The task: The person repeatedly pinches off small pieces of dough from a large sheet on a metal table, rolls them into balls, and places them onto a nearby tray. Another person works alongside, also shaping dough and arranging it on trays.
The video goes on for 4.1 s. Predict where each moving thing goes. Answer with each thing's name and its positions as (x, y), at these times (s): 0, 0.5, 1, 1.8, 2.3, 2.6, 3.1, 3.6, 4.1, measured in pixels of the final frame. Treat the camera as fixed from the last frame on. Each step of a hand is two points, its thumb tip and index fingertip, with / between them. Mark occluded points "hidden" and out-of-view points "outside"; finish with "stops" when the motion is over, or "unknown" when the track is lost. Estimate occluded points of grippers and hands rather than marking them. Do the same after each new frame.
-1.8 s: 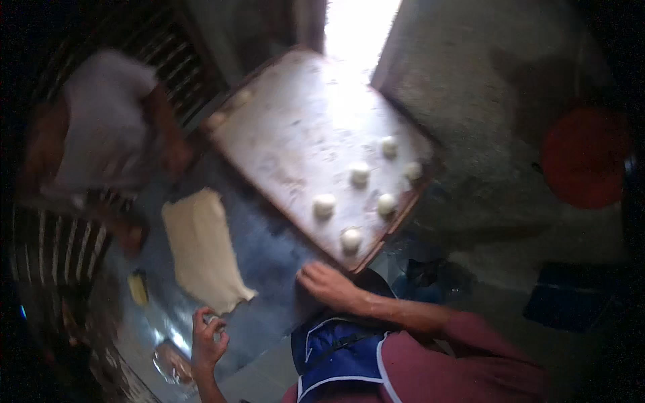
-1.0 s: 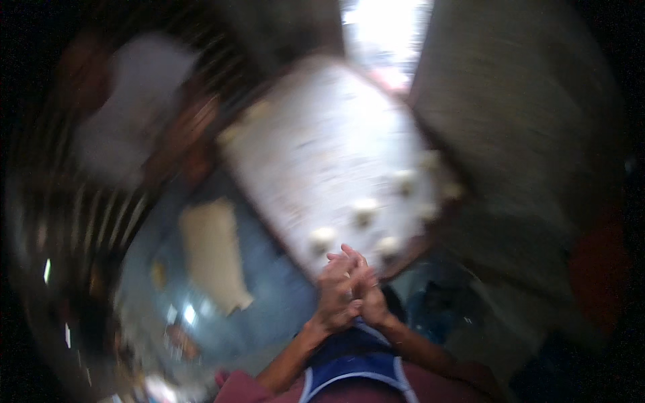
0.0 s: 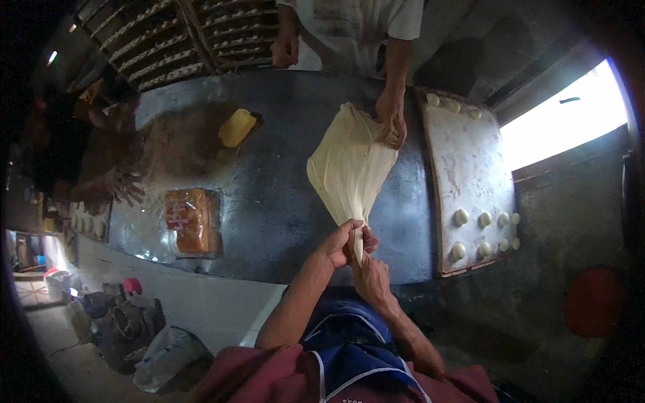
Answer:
dough ball: hidden hidden (275, 251) (274, 218) (290, 257) (273, 248) (447, 158) (454, 159) (454, 159)
dough ball: hidden (307, 222) (396, 267) (389, 260) (385, 256) (387, 257) (455, 210) (460, 190) (460, 190)
left hand: (356, 219)/(363, 229) (342, 254)/(339, 250) (280, 249)/(271, 239) (283, 211)/(272, 207) (293, 245)/(286, 243) (277, 252)/(275, 240) (437, 169)/(452, 141) (372, 241)/(358, 217) (333, 236)/(334, 244)
right hand: (352, 260)/(357, 263) (305, 219)/(310, 230) (392, 268)/(401, 256) (379, 216)/(390, 208) (381, 253)/(389, 243) (379, 257)/(387, 248) (447, 215)/(472, 195) (428, 246)/(457, 221) (341, 240)/(347, 215)

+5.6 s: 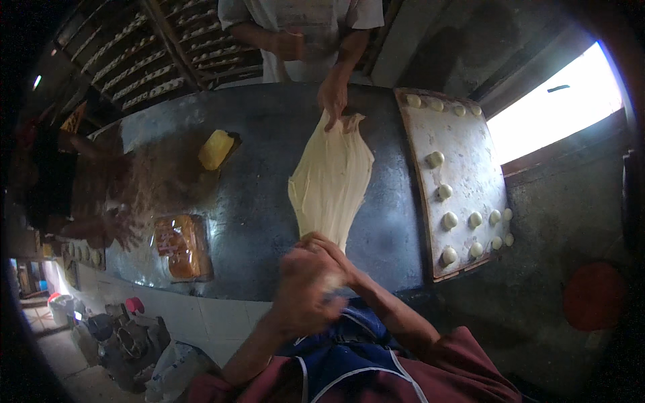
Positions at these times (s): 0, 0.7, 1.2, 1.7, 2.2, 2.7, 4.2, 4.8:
dough ball: (331, 283) (260, 245) (286, 269) (256, 254) (361, 221) (461, 163) stops
dough ball: hidden (374, 242) (358, 268) (387, 241) (383, 261) (466, 194) stops
dough ball: hidden hidden hidden hidden hidden hidden (281, 252) (369, 261)
left hand: (338, 288)/(339, 284) (265, 233)/(255, 231) (294, 264)/(288, 261) (268, 251)/(257, 249) (360, 234)/(378, 222) (443, 191)/(454, 158) (322, 266)/(318, 261) (272, 236)/(252, 223)
right hand: (311, 253)/(304, 252) (365, 237)/(374, 222) (347, 269)/(357, 258) (376, 241)/(382, 234) (383, 273)/(382, 257) (453, 207)/(489, 190) (278, 250)/(276, 256) (373, 246)/(384, 223)

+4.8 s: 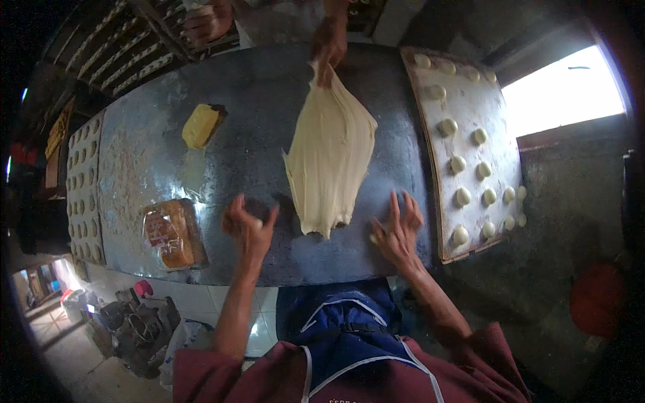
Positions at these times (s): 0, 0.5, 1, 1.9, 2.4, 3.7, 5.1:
dough ball: (257, 224) (283, 238) (253, 235) (354, 194) (494, 135) stops
dough ball: (375, 238) (358, 233) (390, 232) (465, 189) (499, 167) stops
left hand: (269, 213)/(246, 200) (299, 232)/(285, 229) (269, 231)/(258, 227) (357, 209)/(371, 200) (489, 150)/(512, 130) (354, 194)/(360, 203) (259, 206)/(246, 207)
right hand: (380, 222)/(392, 198) (348, 232)/(361, 219) (380, 228)/(390, 217) (390, 251)/(388, 231) (495, 176)/(531, 170) (364, 256)/(371, 259) (371, 218)/(387, 203)

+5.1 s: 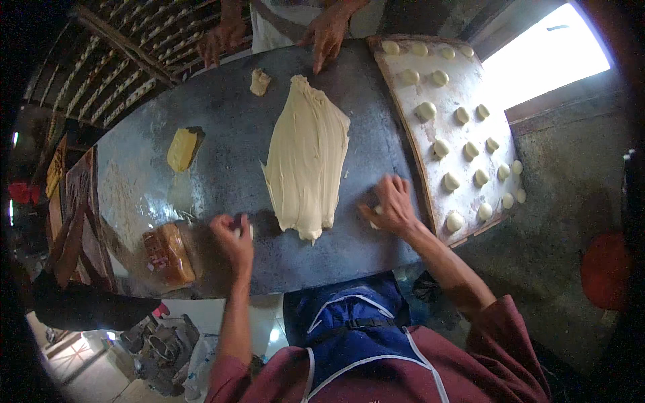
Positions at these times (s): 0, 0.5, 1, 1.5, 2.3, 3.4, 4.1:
dough ball: (243, 232) (274, 257) (235, 244) (245, 263) (503, 123) (499, 117) (499, 117)
dough ball: (376, 216) (361, 239) (381, 205) (381, 237) (506, 144) stops
left hand: (250, 218)/(237, 221) (284, 250)/(273, 250) (249, 233)/(237, 234) (251, 266)/(245, 257) (493, 132)/(510, 105) (292, 219)/(286, 195) (323, 226)/(328, 231)
right hand: (362, 216)/(376, 199) (349, 245)/(361, 232) (367, 204)/(374, 192) (379, 238)/(381, 230) (502, 148)/(529, 145) (311, 234)/(300, 237) (340, 337)/(333, 326)

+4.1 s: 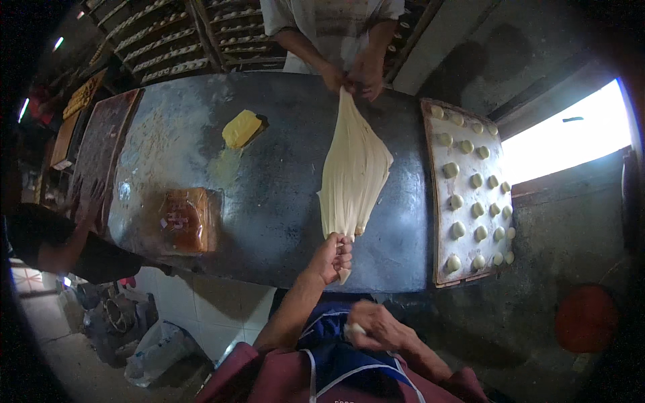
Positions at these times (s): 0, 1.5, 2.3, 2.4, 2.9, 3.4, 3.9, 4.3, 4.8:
dough ball: hidden (290, 257) (265, 247) (261, 241) (316, 256) (281, 270) (286, 249) (289, 235) (268, 251)
dough ball: (355, 330) (377, 257) (398, 247) (379, 226) (410, 247) (410, 247) (383, 244) (364, 242) (394, 257)
small dough scrap: hidden hidden hidden hidden hidden (336, 297) (336, 217) stops
left hand: (343, 236)/(347, 242) (305, 258)/(294, 251) (274, 242)/(266, 238) (271, 232)/(263, 230) (316, 254)/(310, 239) (289, 278)/(289, 267) (297, 213)/(284, 212) (300, 232)/(292, 228) (278, 248)/(272, 243)
right hand: (344, 334)/(339, 323) (359, 266)/(372, 253) (383, 253)/(388, 244) (373, 225)/(380, 218) (322, 267)/(322, 247) (347, 311)/(330, 298) (366, 230)/(382, 225) (349, 243)/(364, 236) (378, 256)/(386, 251)

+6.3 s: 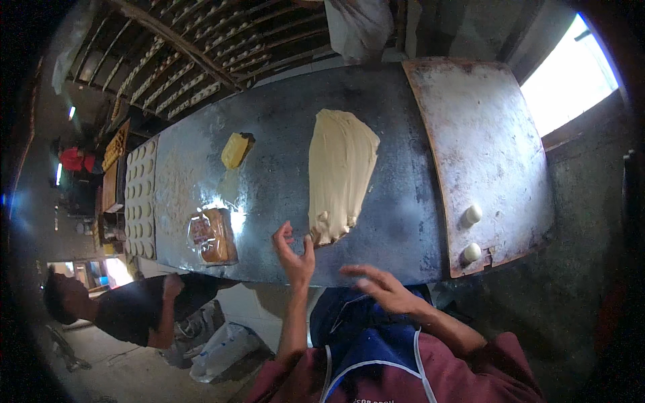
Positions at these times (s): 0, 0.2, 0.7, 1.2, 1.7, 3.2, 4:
dough ball: hidden hidden hidden hidden hidden (298, 251) (279, 245)
dough ball: hidden hidden hidden hidden (297, 248) (376, 249) (423, 245)
left hand: (305, 238)/(289, 223) (315, 252)/(307, 241) (330, 259)/(343, 271) (347, 230)/(348, 234) (341, 265)/(338, 263) (309, 245)/(298, 242) (290, 254)/(276, 232)
right hand: (356, 288)/(345, 264) (336, 254)/(344, 228) (337, 266)/(336, 269) (351, 287)/(358, 283) (288, 249)/(303, 252) (364, 248)/(374, 240) (412, 248)/(418, 234)

